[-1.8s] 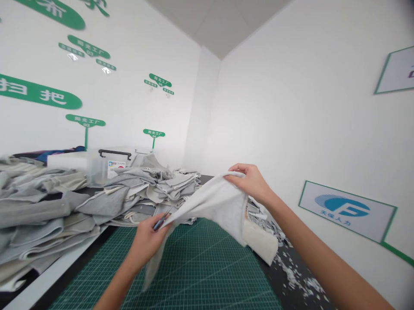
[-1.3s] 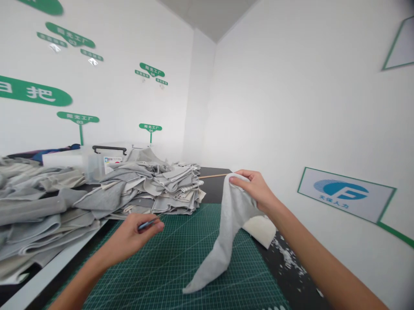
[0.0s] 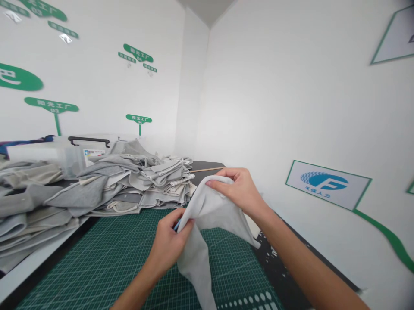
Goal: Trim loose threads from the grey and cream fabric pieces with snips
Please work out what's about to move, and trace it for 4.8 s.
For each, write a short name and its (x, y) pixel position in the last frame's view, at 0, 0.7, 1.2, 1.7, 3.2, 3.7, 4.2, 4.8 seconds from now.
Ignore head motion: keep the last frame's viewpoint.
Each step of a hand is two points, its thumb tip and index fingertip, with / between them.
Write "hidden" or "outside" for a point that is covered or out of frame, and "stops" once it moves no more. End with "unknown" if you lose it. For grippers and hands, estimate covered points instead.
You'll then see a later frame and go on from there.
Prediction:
grey rectangular fabric piece: (206, 215) (198, 229) (211, 212) (222, 234) (190, 226) (174, 270) (161, 266) (161, 266)
blue-handled thread snips: (177, 226) (166, 231) (175, 234) (189, 241) (87, 199) (122, 237) (124, 232) (125, 227)
left hand: (194, 218)/(194, 220) (180, 246)/(180, 234) (193, 257)/(185, 218) (188, 258)/(206, 231) (106, 214)/(104, 210) (136, 234)/(126, 240) unknown
right hand: (207, 181)/(210, 183) (225, 174)/(223, 182) (217, 159)/(213, 157) (212, 201)/(209, 198) (288, 156)/(291, 160) (223, 208)/(224, 207) (192, 265)/(187, 245) (187, 303)/(176, 277)

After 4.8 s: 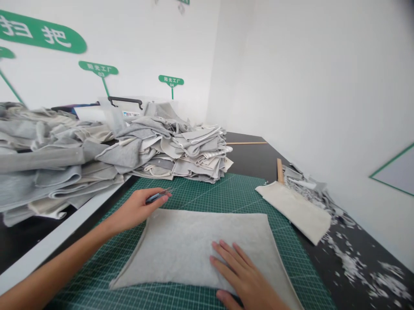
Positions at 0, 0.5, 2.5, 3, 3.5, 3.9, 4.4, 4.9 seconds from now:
grey rectangular fabric piece: (201, 248) (201, 248) (201, 248) (201, 248) (201, 248) (201, 248) (192, 240) (245, 119)
blue-handled thread snips: (157, 196) (142, 193) hidden hidden (145, 195) (146, 195) (145, 198) (150, 197)
left hand: (169, 200)/(171, 198) (152, 192)/(155, 196) unknown
right hand: (221, 295)/(209, 262) (198, 241)/(189, 234) (349, 241)/(349, 249) (377, 255)/(363, 253) (288, 250)/(279, 221) (216, 291)/(211, 226) (231, 226)/(220, 223) (250, 94)/(249, 87)

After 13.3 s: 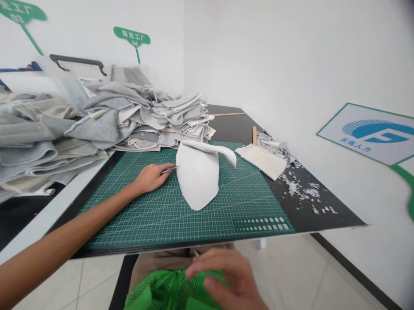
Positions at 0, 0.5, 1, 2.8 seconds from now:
blue-handled thread snips: (168, 170) (160, 162) (162, 167) hidden
off-white curved fabric piece: (199, 173) (199, 173) (194, 166) hidden
left hand: (172, 174)/(171, 168) (169, 164)/(169, 163) (167, 165)/(173, 163) unknown
right hand: (212, 261)/(201, 261) (207, 209)/(186, 207) (198, 196)/(192, 196) (269, 194)/(275, 184)

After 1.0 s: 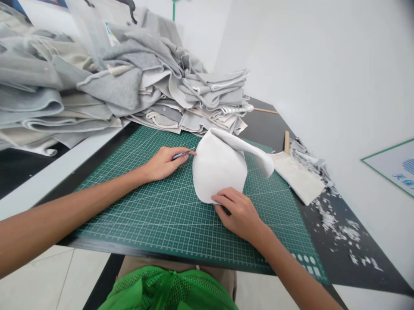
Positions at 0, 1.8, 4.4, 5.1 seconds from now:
off-white curved fabric piece: (221, 165) hidden (310, 196) (310, 194)
right hand: (217, 203)/(211, 201) (328, 240)/(343, 230) (311, 223)/(306, 217) (308, 223)/(305, 220)

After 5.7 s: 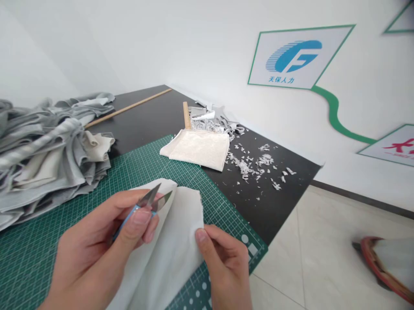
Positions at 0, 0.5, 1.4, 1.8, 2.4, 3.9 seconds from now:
blue-handled thread snips: (144, 209) (129, 270) (112, 281) (83, 281) (47, 302) hidden
off-white curved fabric piece: (168, 234) (143, 239) (102, 241) (86, 245) (70, 256) hidden
left hand: (149, 210)/(158, 198) (143, 268)/(156, 244) (136, 291)/(137, 251) (103, 282)/(107, 290) outside/(81, 276) unknown
right hand: (197, 231)/(190, 229) (192, 250)/(188, 238) (139, 205)/(147, 198) (105, 265)/(110, 251) (52, 286)/(87, 268) unknown

